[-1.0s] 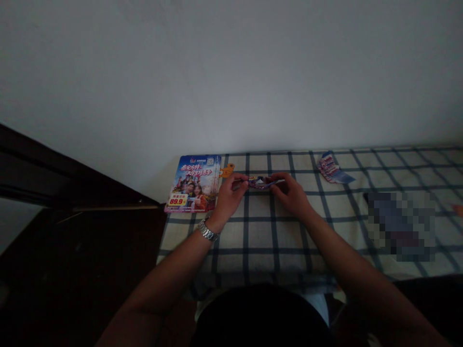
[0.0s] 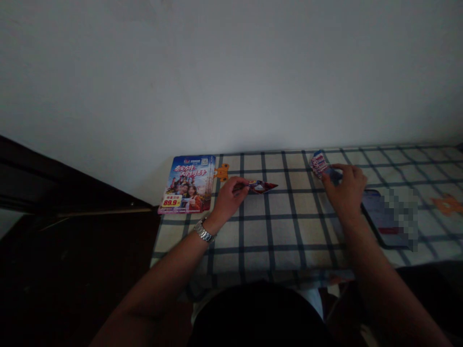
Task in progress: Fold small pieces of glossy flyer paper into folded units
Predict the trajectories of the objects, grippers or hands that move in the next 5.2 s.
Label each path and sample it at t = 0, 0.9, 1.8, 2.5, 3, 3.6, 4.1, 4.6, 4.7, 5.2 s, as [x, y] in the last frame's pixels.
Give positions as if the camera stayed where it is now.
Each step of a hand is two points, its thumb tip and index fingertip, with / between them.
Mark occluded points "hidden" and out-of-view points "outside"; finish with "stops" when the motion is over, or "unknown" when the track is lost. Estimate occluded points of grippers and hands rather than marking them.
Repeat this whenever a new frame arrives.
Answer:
stack of nested folded paper units: [324, 168] hidden [264, 179] [261, 182] [259, 183] [259, 184] [256, 185] stops

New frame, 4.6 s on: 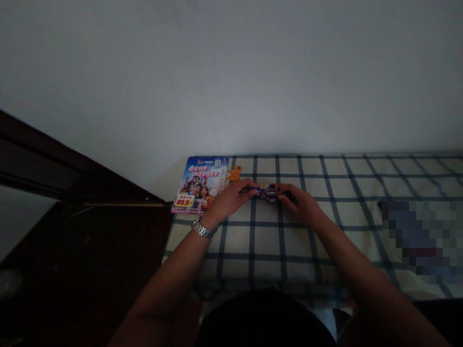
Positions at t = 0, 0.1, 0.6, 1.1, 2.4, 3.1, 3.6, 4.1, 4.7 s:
left hand: [257, 192]/[259, 189] [257, 192]/[259, 189] [258, 189]/[260, 186] [258, 187]/[259, 188] [269, 212]/[267, 189] [271, 210]/[268, 189] [272, 211]/[269, 190] [269, 201]/[264, 197] [267, 198]/[264, 194]
right hand: [280, 198]/[278, 195] [280, 198]/[278, 195] [281, 197]/[279, 190] [277, 209]/[277, 186] [276, 210]/[278, 191] [276, 209]/[278, 191] [278, 203]/[280, 192] [278, 202]/[280, 197] [274, 211]/[276, 191]

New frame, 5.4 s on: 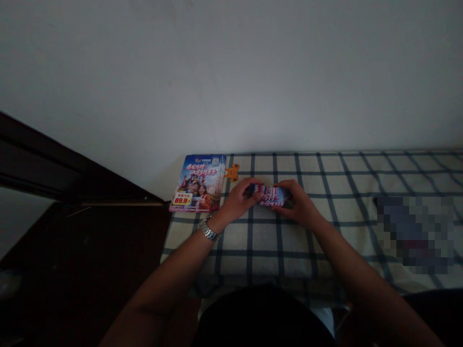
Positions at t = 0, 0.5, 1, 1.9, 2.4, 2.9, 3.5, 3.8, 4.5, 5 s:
stack of nested folded paper units: [271, 196] [272, 195] [296, 187] [340, 170] stops
glossy colorful flyer sheet: [198, 182] [198, 182] [198, 182] [198, 182] [198, 182] [198, 182] [198, 182] [198, 182] [200, 183] [213, 184]
left hand: [264, 195]/[262, 186] [267, 198]/[267, 192] [281, 195]/[283, 173] [283, 203]/[289, 194] [284, 204]/[289, 195] [277, 204]/[282, 197] [219, 208]/[224, 201] [206, 214]/[207, 198] [199, 208]/[201, 204] [219, 204]/[223, 202]
right hand: [273, 209]/[275, 188] [279, 204]/[280, 193] [304, 197]/[309, 188] [344, 175]/[350, 175] [344, 174]/[350, 167] [311, 181]/[310, 174] [278, 197]/[273, 190] [276, 198]/[273, 191] [277, 198]/[273, 190] [280, 195]/[276, 188]

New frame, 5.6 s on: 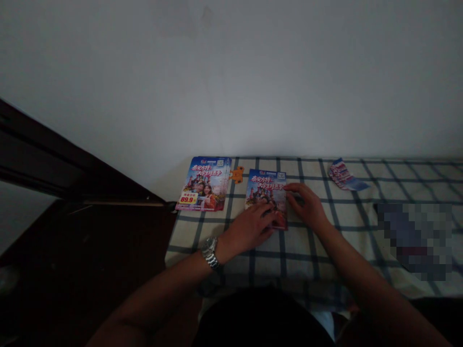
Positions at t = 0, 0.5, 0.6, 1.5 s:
left hand: [273, 230]/[279, 218] [272, 233]/[280, 216] [271, 233]/[279, 217] [260, 222]/[263, 216]
right hand: [289, 196]/[285, 191] [286, 226]/[279, 214] [286, 227]/[279, 216] [286, 224]/[280, 220]

